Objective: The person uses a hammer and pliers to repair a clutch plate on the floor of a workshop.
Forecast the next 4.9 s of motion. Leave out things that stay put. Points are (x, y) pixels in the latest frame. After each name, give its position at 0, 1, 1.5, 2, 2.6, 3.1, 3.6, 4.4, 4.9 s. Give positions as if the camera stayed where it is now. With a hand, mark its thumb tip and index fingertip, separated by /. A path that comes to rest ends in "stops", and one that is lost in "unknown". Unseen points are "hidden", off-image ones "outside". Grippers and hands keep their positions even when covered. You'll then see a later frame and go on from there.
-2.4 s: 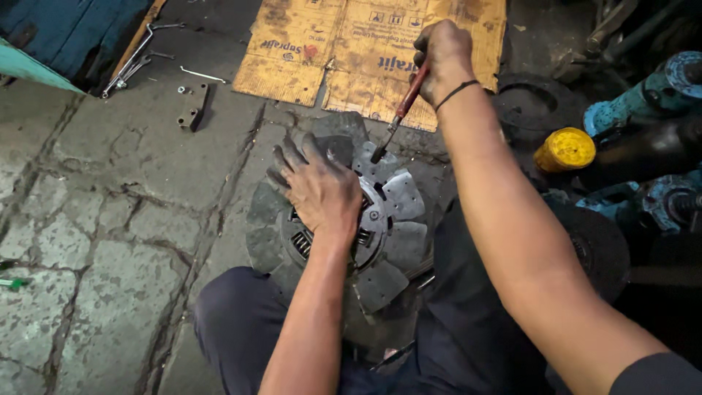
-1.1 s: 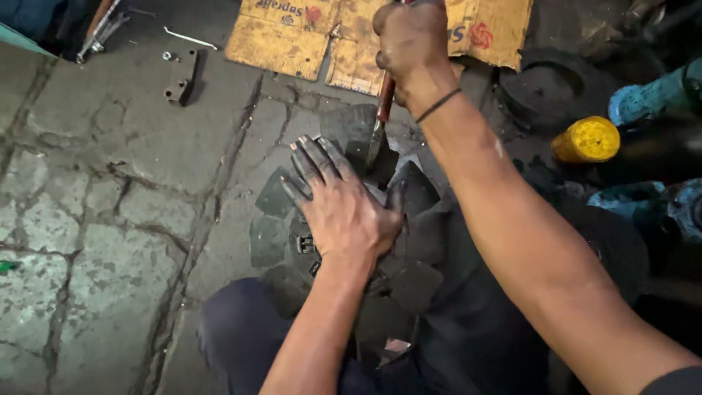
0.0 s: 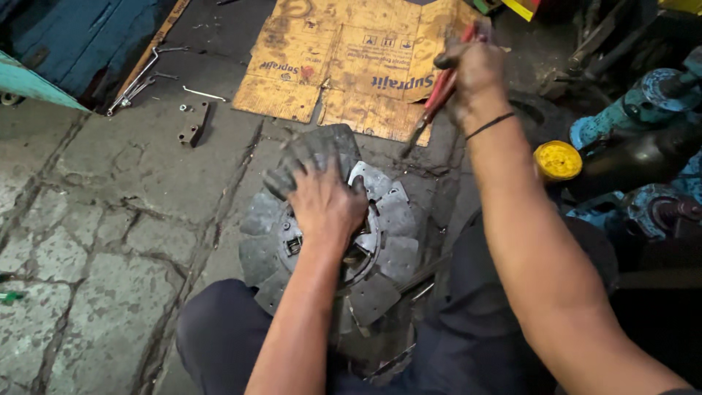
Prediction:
metal clutch plate: (329, 241) (337, 235) (330, 235) (342, 233) (344, 235) (342, 237) (335, 236) stops
red-handled pliers: (437, 97) (389, 110) (384, 119) (382, 118) (385, 122) (388, 124) (376, 124) (382, 111) (374, 105)
left hand: (363, 179)/(317, 134) (337, 180)/(312, 149) (366, 177)/(322, 142) (341, 140)/(324, 158) (330, 146)/(329, 162) (332, 144)/(325, 151) (325, 145)/(323, 148) (337, 122)/(321, 139) (331, 124)/(320, 140)
right hand: (454, 51)/(467, 27) (395, 57)/(396, 64) (384, 75)/(385, 79) (378, 70)/(379, 73) (384, 55)/(379, 76) (383, 58)/(379, 79) (377, 62)/(378, 73) (380, 60)/(384, 63) (366, 58)/(382, 45)

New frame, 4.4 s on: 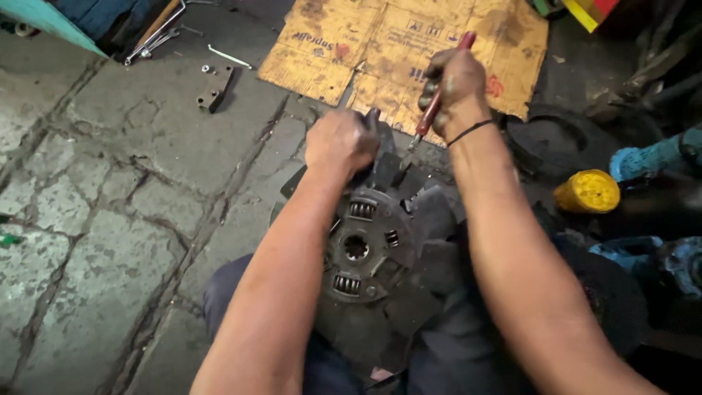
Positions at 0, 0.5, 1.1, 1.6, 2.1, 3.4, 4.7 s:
metal clutch plate: (356, 246) (356, 244) (355, 233) (373, 217) (389, 219) (370, 238) (372, 233)
red-handled pliers: (429, 113) (425, 109) (482, 103) (485, 88) hidden (430, 96) (443, 105)
left hand: (379, 120)/(356, 134) (370, 120)/(354, 135) (375, 137)/(345, 141) (353, 141)/(329, 153) (354, 149)/(343, 146) (368, 148)/(326, 137) (436, 191)/(365, 134)
right hand: (437, 56)/(442, 59) (427, 54)/(449, 42) (535, 43)/(518, 51) (506, 47)/(517, 33) unknown

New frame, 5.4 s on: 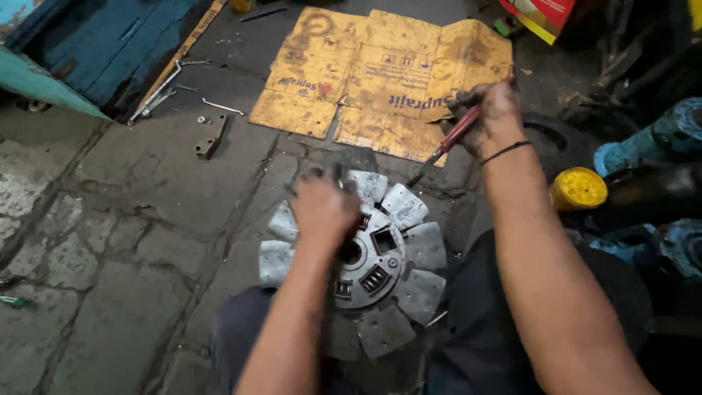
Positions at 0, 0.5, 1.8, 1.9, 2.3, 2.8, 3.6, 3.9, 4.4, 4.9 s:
red-handled pliers: (456, 134) (479, 81) (376, 120) (378, 118) (384, 122) (379, 127) (374, 121) (383, 118) (392, 120) (430, 112)
left hand: (357, 185)/(334, 163) (301, 197)/(285, 207) (391, 205)/(315, 177) (391, 204)/(316, 175) (390, 207)/(320, 179) (361, 175)/(314, 164) (325, 157)/(316, 180) (332, 170)/(318, 174) (338, 170)/(321, 171) (312, 150)/(301, 168)
right hand: (490, 85)/(477, 91) (461, 83)/(494, 30) (378, 78)/(379, 81) (381, 74)/(381, 77) (376, 78)/(377, 83) (370, 81)/(378, 83) (359, 83)/(371, 68) (369, 79)/(385, 60) (382, 88)/(399, 60) (464, 56)/(445, 69)

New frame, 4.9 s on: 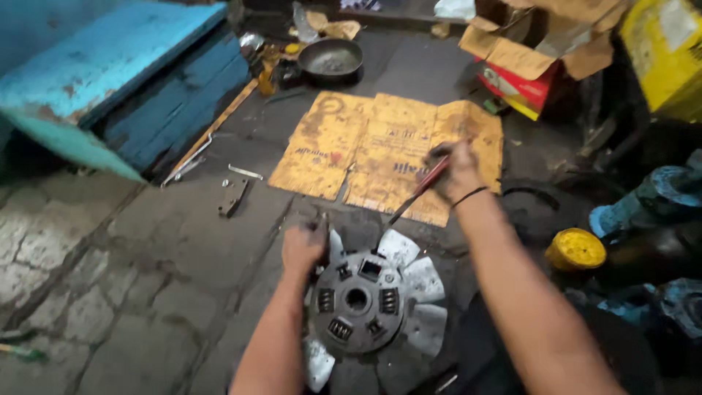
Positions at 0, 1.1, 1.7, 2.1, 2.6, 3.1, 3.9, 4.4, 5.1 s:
red-handled pliers: (428, 182) (419, 201) (427, 180) (387, 210) (390, 207) (386, 202) (426, 191) (425, 192) (413, 202)
left hand: (325, 215)/(314, 231) (289, 267)/(291, 279) (285, 275)/(292, 287) (292, 269)/(286, 277) (299, 264)/(292, 275) (299, 260)/(292, 269) (294, 255)/(286, 270) (295, 255)/(284, 272) (299, 252)/(290, 267)
right hand: (453, 138)/(438, 147) (409, 172)/(409, 174) (464, 130)/(442, 135) (396, 179)/(398, 169) (398, 166)/(403, 174) (399, 158)/(397, 172) (445, 144)/(439, 145) (441, 152)/(430, 152) (418, 158)/(406, 164)

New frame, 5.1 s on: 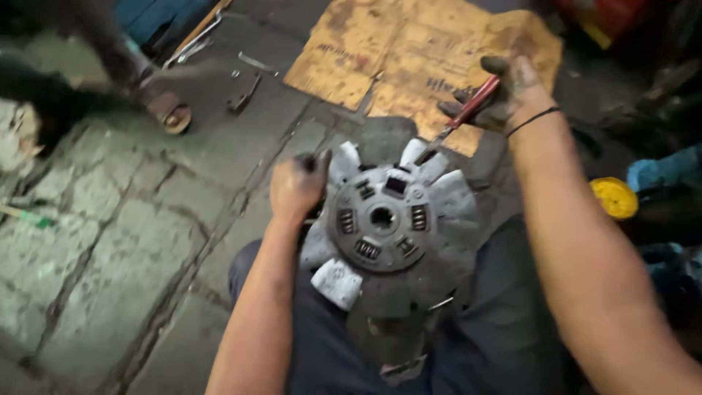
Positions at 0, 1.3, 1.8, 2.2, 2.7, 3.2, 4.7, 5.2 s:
red-handled pliers: (463, 114) (450, 117) (442, 118) (438, 111) (452, 115) (520, 120) (487, 99) (503, 86)
left hand: (329, 154)/(316, 170) (414, 169)/(374, 144) (394, 139)/(372, 137) (383, 131)/(358, 131) (379, 132)/(359, 145) (388, 146)/(348, 148) (379, 169)/(345, 141) (407, 170)/(375, 147)
right hand: (485, 57)/(464, 66) (457, 65)/(460, 80) (451, 61)/(450, 66) (444, 56)/(447, 62) (474, 56)/(469, 66) (584, 64)/(567, 74) (513, 44)/(540, 29) (526, 33)/outside

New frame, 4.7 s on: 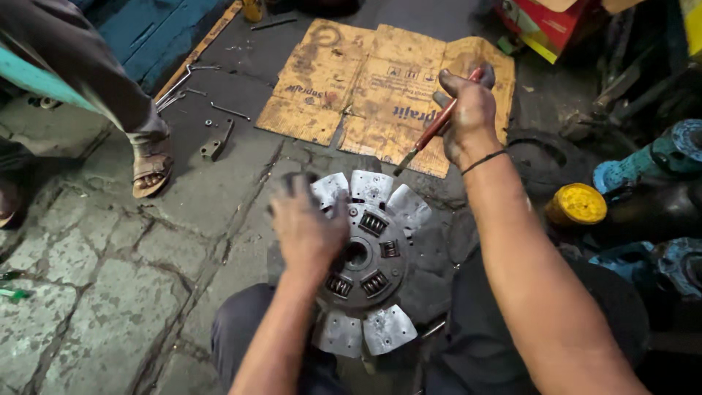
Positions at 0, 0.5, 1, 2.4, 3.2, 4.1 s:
red-handled pliers: (435, 124) (446, 112) (415, 130) (402, 130) (400, 136) (412, 139)
left hand: (340, 199)/(305, 175) (366, 197)/(335, 178) (362, 194)/(333, 176) (351, 192)/(333, 175) (338, 155)/(317, 172) (340, 157)/(322, 174)
right hand: (448, 75)/(473, 60) (457, 65)/(488, 18) (441, 70)/(435, 78) (409, 71)/(405, 81) (404, 86)/(406, 90) (429, 87)/(431, 90)

